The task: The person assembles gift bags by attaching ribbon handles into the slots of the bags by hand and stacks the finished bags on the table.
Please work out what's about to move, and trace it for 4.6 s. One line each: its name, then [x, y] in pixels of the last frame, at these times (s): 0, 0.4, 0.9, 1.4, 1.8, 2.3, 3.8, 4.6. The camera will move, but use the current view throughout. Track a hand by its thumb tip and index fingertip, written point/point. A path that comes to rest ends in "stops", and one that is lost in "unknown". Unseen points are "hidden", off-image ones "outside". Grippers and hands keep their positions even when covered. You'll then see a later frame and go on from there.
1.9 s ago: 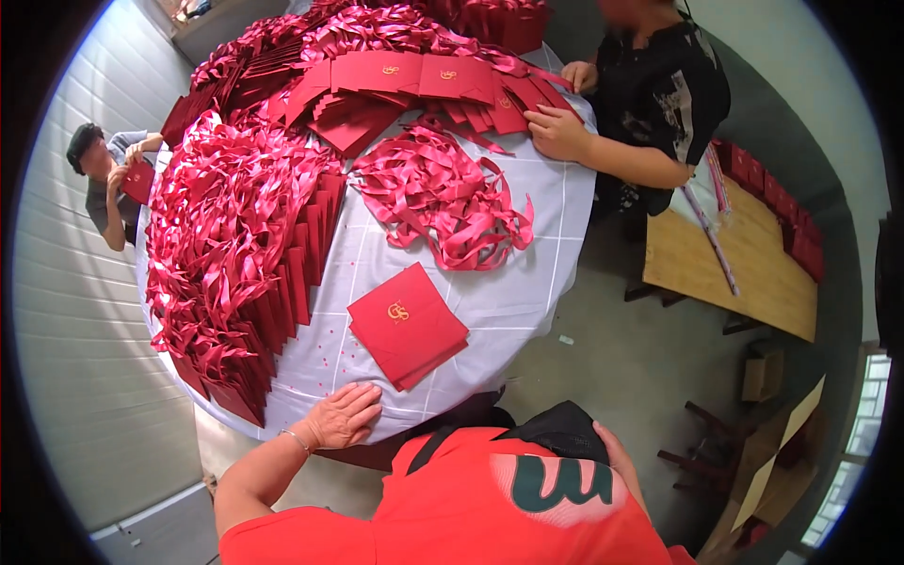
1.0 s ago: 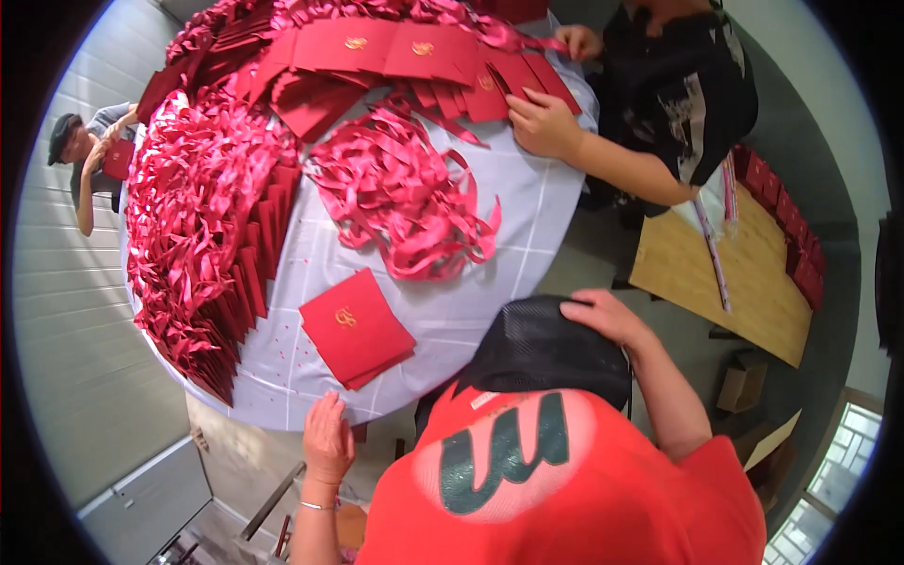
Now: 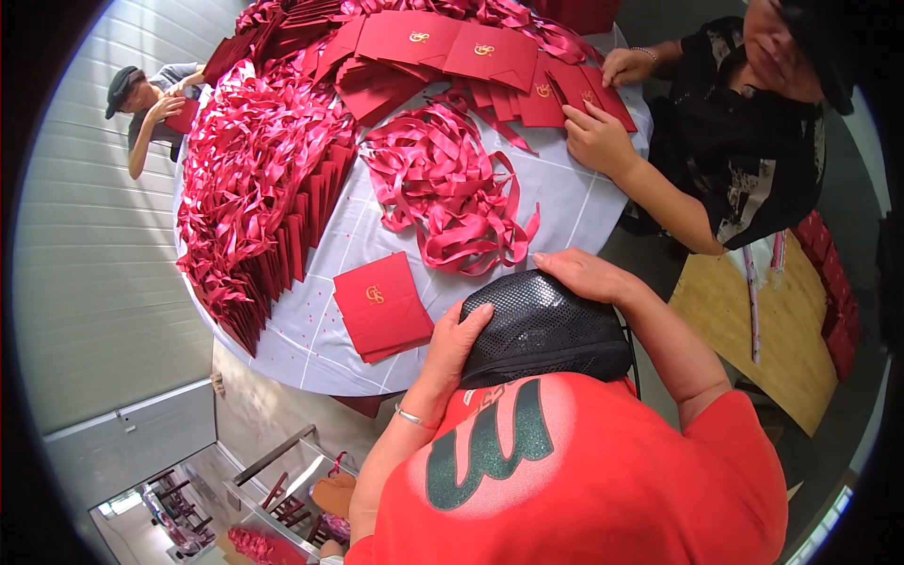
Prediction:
right hand: [533, 255]/[536, 279] [530, 257]/[536, 278] [532, 258]/[541, 282] [582, 118]/[577, 105] [590, 105]/[590, 99] [582, 207]/[581, 207] [527, 298]/[532, 283] [522, 304]/[527, 286]

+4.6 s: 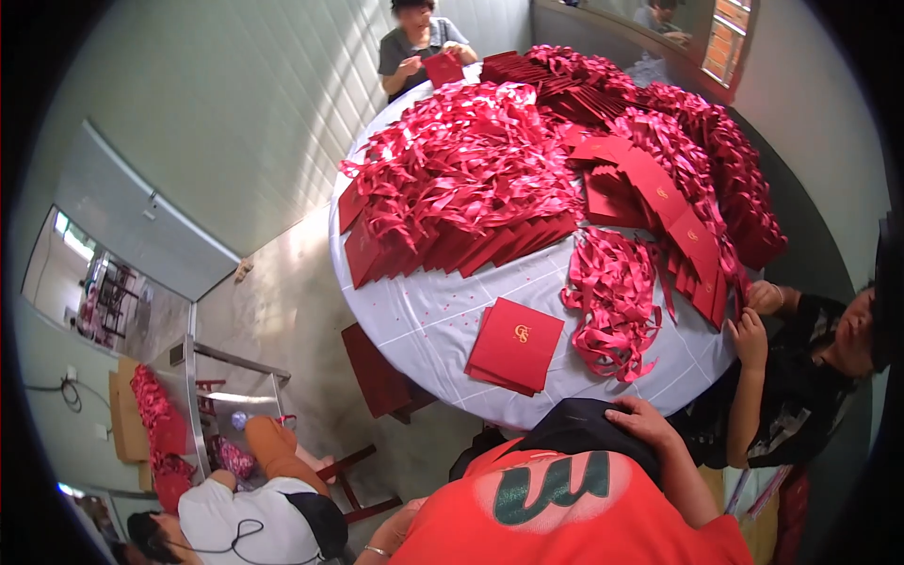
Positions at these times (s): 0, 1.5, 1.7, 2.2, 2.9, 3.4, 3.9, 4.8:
left hand: [443, 531]/[449, 533] [406, 491]/[409, 499] [391, 488]/[397, 494] [421, 472]/[415, 477] [446, 420]/[443, 418] [359, 295]/[346, 273] [397, 360]/[404, 313] [407, 326]/[420, 306]
right hand: [608, 414]/[610, 407] [547, 447]/[550, 441] [538, 513]/[540, 512] [543, 483]/[532, 487] [538, 469]/[530, 467] [554, 441]/[559, 449] [509, 389]/[539, 381] [542, 346]/[549, 344]

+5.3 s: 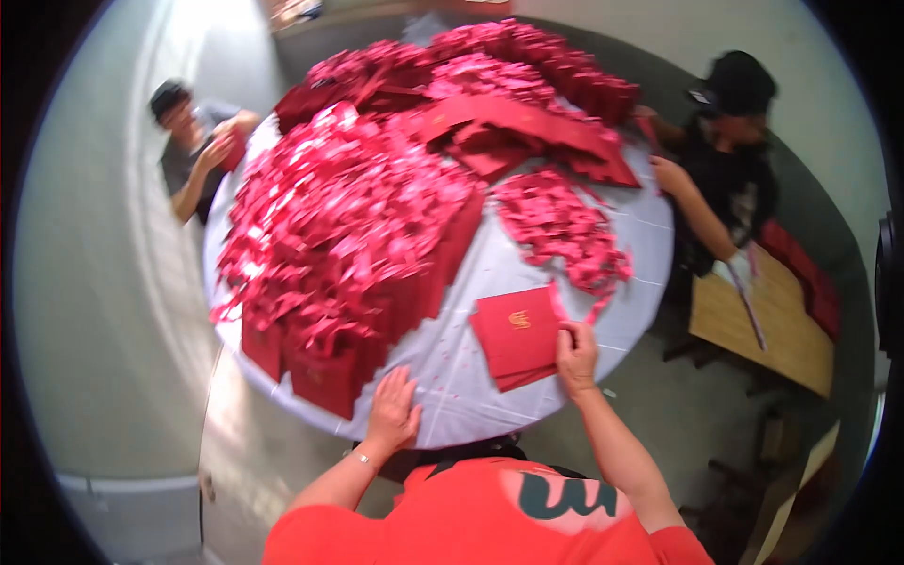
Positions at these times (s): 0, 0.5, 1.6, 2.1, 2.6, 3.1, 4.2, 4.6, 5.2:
stack of red gift bags with ribbon handles: [323, 379] [323, 379] [323, 379] [320, 383] [319, 358] [310, 351] [318, 350] [312, 297] [280, 331]
left hand: [417, 407]/[413, 381] [421, 413]/[413, 385] [431, 420]/[419, 387] [265, 388]/[246, 380] [264, 362]/[254, 358] [280, 369]/[259, 367] [323, 412]/[270, 370] [323, 411]/[273, 366] [326, 410]/[288, 363]
right hand: [564, 330]/[564, 326] [562, 332]/[565, 327] [560, 325]/[566, 305] [360, 445]/[343, 440] [336, 401]/[318, 386] [332, 400]/[316, 384] [339, 403]/[320, 390] [350, 352]/[332, 340] [275, 392]/[269, 372]

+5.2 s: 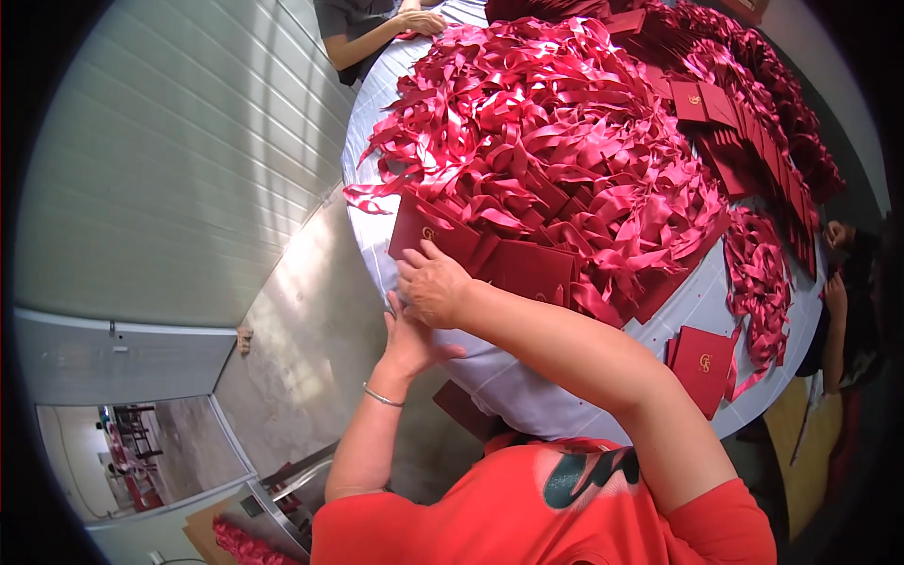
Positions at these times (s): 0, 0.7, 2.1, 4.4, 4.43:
flat red gift bag with gold logo: [702, 369] [702, 369] [702, 369] [617, 407] [618, 408]
pink satin ribbon handle: [733, 391] [733, 391] [733, 391] [746, 331] [742, 338]
stack of red gift bags with ribbon handles: [527, 281] [527, 281] [547, 334] [525, 329] [525, 329]
left hand: [466, 355]/[439, 283] [457, 349]/[429, 270] [529, 369]/[494, 288] [619, 371]/[619, 365] [619, 369]/[619, 364]
right hand: [412, 314]/[409, 285] [485, 371]/[477, 345] [642, 379]/[643, 380] [739, 328]/[740, 326] [730, 339]/[732, 335]

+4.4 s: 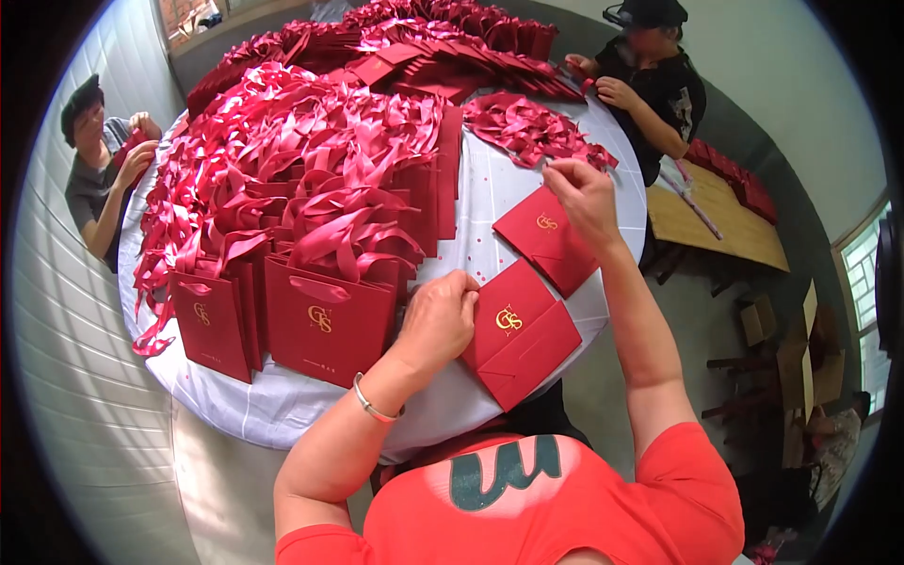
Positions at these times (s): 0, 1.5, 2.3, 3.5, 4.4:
flat red gift bag with gold logo: [518, 333] [495, 379] [500, 384] stops
pink satin ribbon handle: [552, 165] [562, 233] [573, 266] [546, 328] [527, 323]
left hand: [472, 295]/[469, 291] [492, 322]/[496, 320] [494, 325]/[504, 328] [502, 332]/[501, 324] [502, 341]/[494, 327]
right hand: [541, 174]/[541, 172] [532, 288]/[528, 283] [524, 336]/[528, 325] [515, 307]/[509, 296] [485, 269]/[480, 259]

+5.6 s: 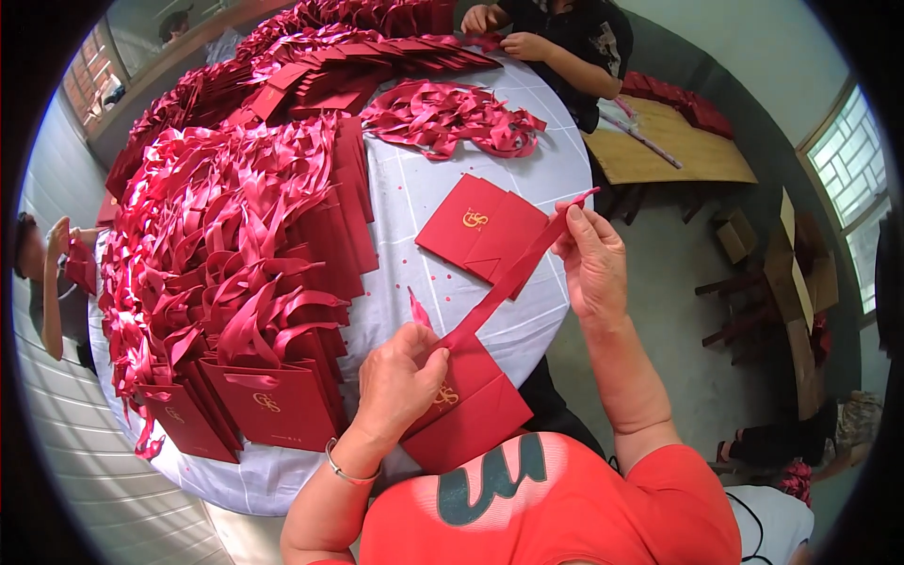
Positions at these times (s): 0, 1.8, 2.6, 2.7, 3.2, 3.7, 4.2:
flat red gift bag with gold logo: [460, 403] [480, 399] [469, 409] [470, 409] [467, 419] [475, 387] [485, 393]
pink satin ribbon handle: [506, 287] [473, 326] [511, 323] [512, 323] [514, 334] [479, 345] [492, 346]
left hand: [440, 351]/[429, 345] [408, 365]/[432, 345] [429, 368]/[444, 343] [433, 369]/[444, 344] [435, 365]/[437, 340] [401, 365]/[393, 336] [406, 364]/[405, 338]
right hand: [574, 208]/[559, 204] [488, 345]/[488, 334] [465, 372]/[463, 366] [466, 374]/[464, 366] [465, 381]/[466, 379] [403, 398]/[402, 386] [419, 393]/[403, 382]

